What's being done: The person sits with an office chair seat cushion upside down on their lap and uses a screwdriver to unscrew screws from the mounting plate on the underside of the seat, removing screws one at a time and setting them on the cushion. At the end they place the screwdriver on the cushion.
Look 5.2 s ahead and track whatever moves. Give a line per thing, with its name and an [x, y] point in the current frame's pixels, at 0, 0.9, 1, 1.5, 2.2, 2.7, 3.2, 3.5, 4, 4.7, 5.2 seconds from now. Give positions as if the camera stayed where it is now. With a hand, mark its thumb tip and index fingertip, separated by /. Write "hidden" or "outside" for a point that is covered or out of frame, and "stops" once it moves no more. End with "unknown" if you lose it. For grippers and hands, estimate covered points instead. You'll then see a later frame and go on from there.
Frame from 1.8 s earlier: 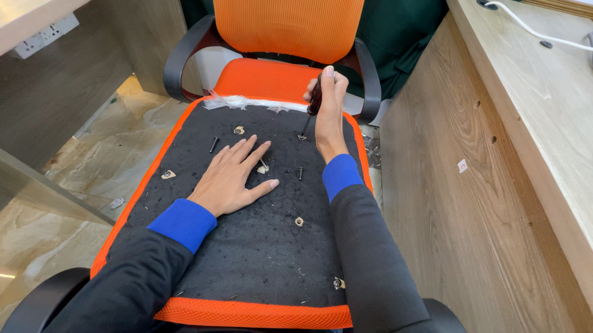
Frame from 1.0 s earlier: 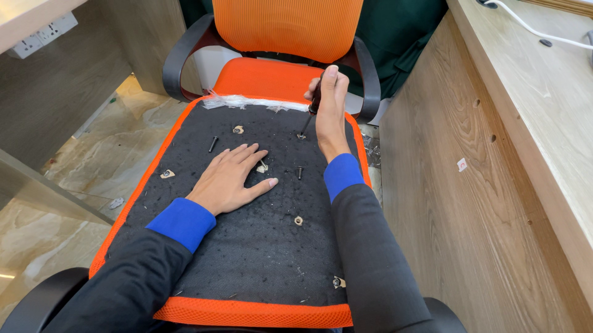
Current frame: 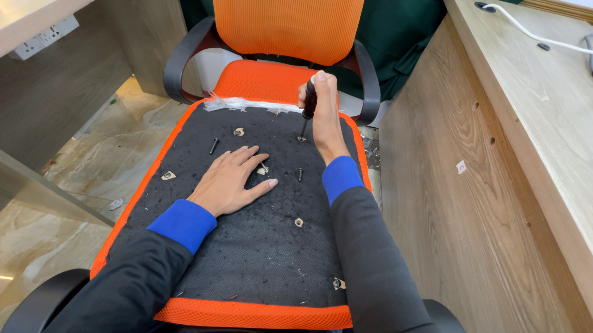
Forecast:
screwdriver with dark red handle: [309, 106] [314, 104] [313, 104] [322, 108] [311, 100] [317, 104] [312, 101] [316, 101] [319, 101] [321, 101] [316, 100]
right hand: [323, 73]/[311, 85] [342, 75]/[318, 85] [336, 76]/[319, 84] [343, 70]/[329, 84] [335, 65]/[310, 79] [333, 67]/[323, 77] [332, 63]/[311, 75] [341, 65]/[321, 73] [348, 66]/[322, 71] [354, 69]/[329, 77] [347, 64]/[317, 77]

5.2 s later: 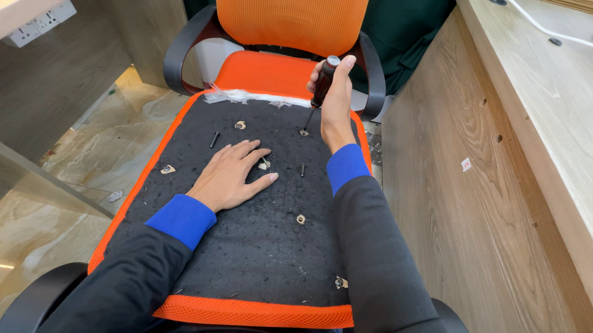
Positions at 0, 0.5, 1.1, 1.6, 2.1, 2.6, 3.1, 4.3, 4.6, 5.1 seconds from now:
right hand: [354, 55]/[321, 69] [351, 59]/[329, 69] [346, 58]/[324, 68] [355, 63]/[325, 72] [360, 64]/[325, 74] [360, 64]/[328, 79] [358, 66]/[332, 72] [348, 68]/[327, 72] [354, 64]/[322, 75] [361, 67]/[332, 78]

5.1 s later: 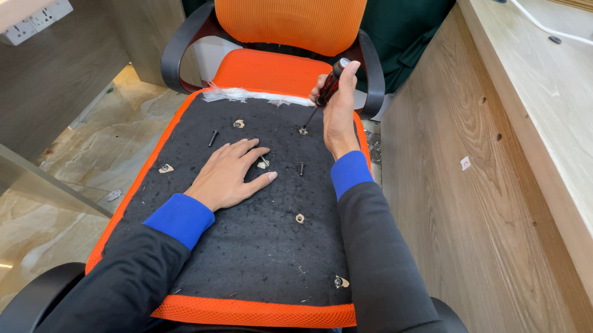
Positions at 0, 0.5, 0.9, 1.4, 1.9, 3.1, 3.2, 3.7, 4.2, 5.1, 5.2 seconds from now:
right hand: [360, 66]/[331, 77] [346, 61]/[322, 70] [350, 58]/[327, 68] [352, 58]/[327, 66] [352, 57]/[316, 70] [360, 63]/[321, 75] [356, 63]/[322, 75] [354, 65]/[327, 76] [355, 65]/[322, 76] [353, 66]/[324, 73] [360, 64]/[324, 75]

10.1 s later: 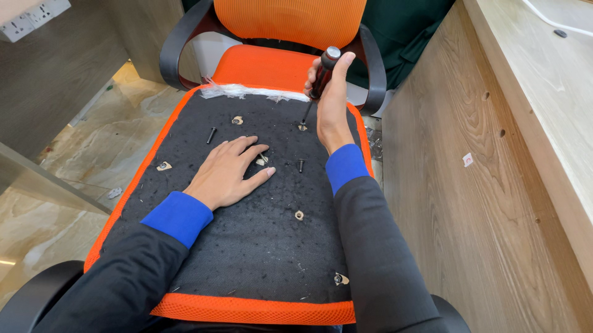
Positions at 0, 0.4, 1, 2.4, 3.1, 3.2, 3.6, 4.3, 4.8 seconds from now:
right hand: [354, 55]/[317, 66] [355, 54]/[319, 71] [349, 53]/[320, 63] [365, 59]/[325, 73] [354, 52]/[322, 64] [358, 52]/[320, 68] [351, 49]/[317, 66] [345, 42]/[314, 62] [342, 43]/[311, 57]

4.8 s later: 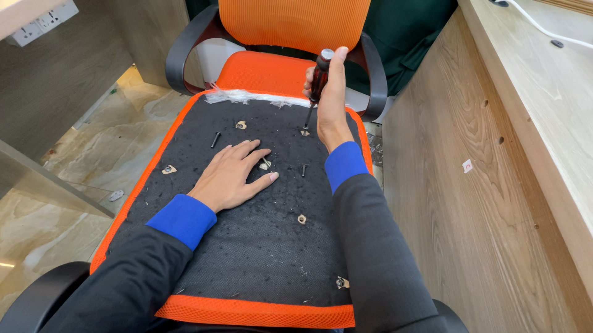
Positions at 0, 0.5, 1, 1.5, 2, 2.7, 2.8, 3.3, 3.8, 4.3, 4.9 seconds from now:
screwdriver with dark red handle: [317, 88] [316, 85] [324, 86] [323, 84] [323, 83] [326, 86] [325, 86] [327, 90] [331, 92] [325, 86] [329, 85]
left hand: [274, 177]/[266, 150] [273, 176]/[266, 149] [272, 174]/[265, 150] [283, 173]/[273, 139] [282, 170]/[274, 141] [276, 174]/[269, 147] stops
right hand: [347, 50]/[315, 64] [341, 53]/[319, 61] [356, 53]/[324, 64] [352, 49]/[322, 59] [351, 51]/[323, 62] [351, 51]/[330, 62] [349, 52]/[330, 61] [350, 57]/[335, 69] [350, 59]/[337, 70] [315, 78]/[341, 63] [324, 63]/[349, 53]

